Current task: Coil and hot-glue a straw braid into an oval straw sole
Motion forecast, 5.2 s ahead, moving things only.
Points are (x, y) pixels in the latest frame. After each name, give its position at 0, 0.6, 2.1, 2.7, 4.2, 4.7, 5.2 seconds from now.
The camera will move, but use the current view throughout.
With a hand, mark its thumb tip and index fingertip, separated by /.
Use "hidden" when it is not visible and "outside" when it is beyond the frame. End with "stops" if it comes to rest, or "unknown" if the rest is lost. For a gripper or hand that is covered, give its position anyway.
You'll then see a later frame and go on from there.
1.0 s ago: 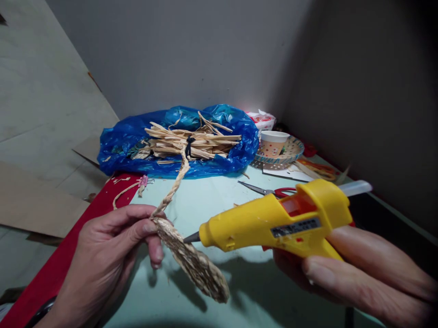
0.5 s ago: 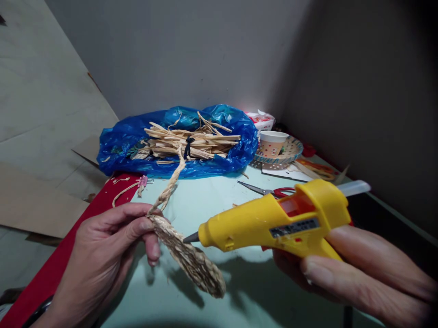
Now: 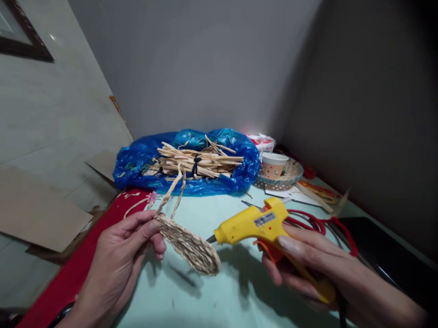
oval coiled straw sole with braid tail: (190, 246) (191, 239) (220, 266) (222, 267) (221, 283) stops
yellow hot glue gun: (266, 228) (255, 242) (250, 238) stops
left hand: (168, 221)/(160, 217) (161, 224)/(154, 219) (180, 259)/(191, 230) (179, 257)/(190, 233) (192, 269)/(212, 244) (194, 269)/(217, 252) (195, 271)/(215, 255)
right hand: (270, 228)/(265, 272) (259, 235)/(275, 253) unknown

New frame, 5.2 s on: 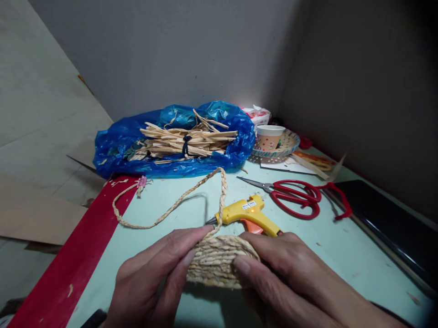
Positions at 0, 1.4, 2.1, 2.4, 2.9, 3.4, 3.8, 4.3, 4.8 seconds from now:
oval coiled straw sole with braid tail: (218, 261) (220, 268) (221, 276) (221, 278) (227, 279) (225, 280) (224, 284) (218, 283) (219, 279)
left hand: (190, 250)/(210, 231) (168, 224)/(171, 220) (194, 226)/(181, 258) (192, 226)/(179, 251) (193, 234)/(184, 244) (200, 240)/(201, 253) (183, 221)/(168, 257) (198, 236)/(199, 250) (207, 242)/(209, 250)
right hand: (229, 258)/(241, 292) (227, 234)/(227, 245) (227, 241)/(226, 251) (225, 241)/(224, 254) (226, 241)/(225, 255) (225, 242)/(220, 258) (222, 247)/(223, 261) (218, 246)/(219, 255) (219, 245)/(218, 256)

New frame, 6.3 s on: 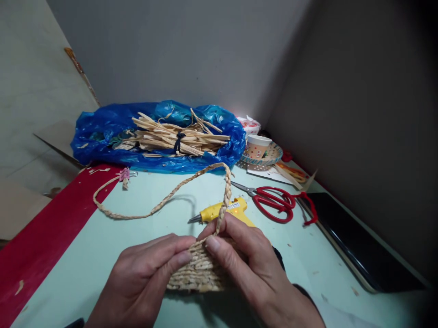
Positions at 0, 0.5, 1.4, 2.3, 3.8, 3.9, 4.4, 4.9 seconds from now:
oval coiled straw sole with braid tail: (198, 269) (200, 260) (207, 235) (200, 248) (199, 252) (195, 251) (198, 267) (193, 264)
left hand: (190, 252)/(203, 246) (203, 278)/(202, 227) (168, 212)/(171, 196) (177, 214)/(159, 240) (190, 234)/(193, 243) (189, 233)/(187, 251) (194, 246)/(190, 268) (188, 241)/(186, 260)
right hand: (209, 236)/(206, 256) (209, 226)/(211, 246) (225, 209)/(224, 226) (213, 216)/(216, 236) (213, 214)/(213, 243) (223, 205)/(215, 238) (217, 240)/(202, 245) (218, 242)/(205, 246)

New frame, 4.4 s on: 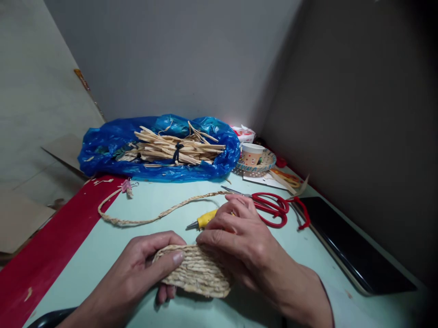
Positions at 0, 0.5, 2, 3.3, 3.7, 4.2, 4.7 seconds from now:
oval coiled straw sole with braid tail: (194, 270) (189, 267) (187, 274) (194, 256) (190, 253) (187, 264) (189, 269)
left hand: (189, 250)/(187, 272) (184, 246)/(183, 265) (194, 258)/(198, 260) (199, 243)/(194, 259) (190, 239)/(196, 246) (184, 244)/(192, 239) (186, 250)/(189, 264)
right hand: (211, 244)/(198, 249) (211, 245)/(200, 250) (207, 256)/(200, 268) (203, 222)/(208, 243) (197, 240)/(205, 246) (219, 215)/(214, 234) (227, 208)/(215, 210)

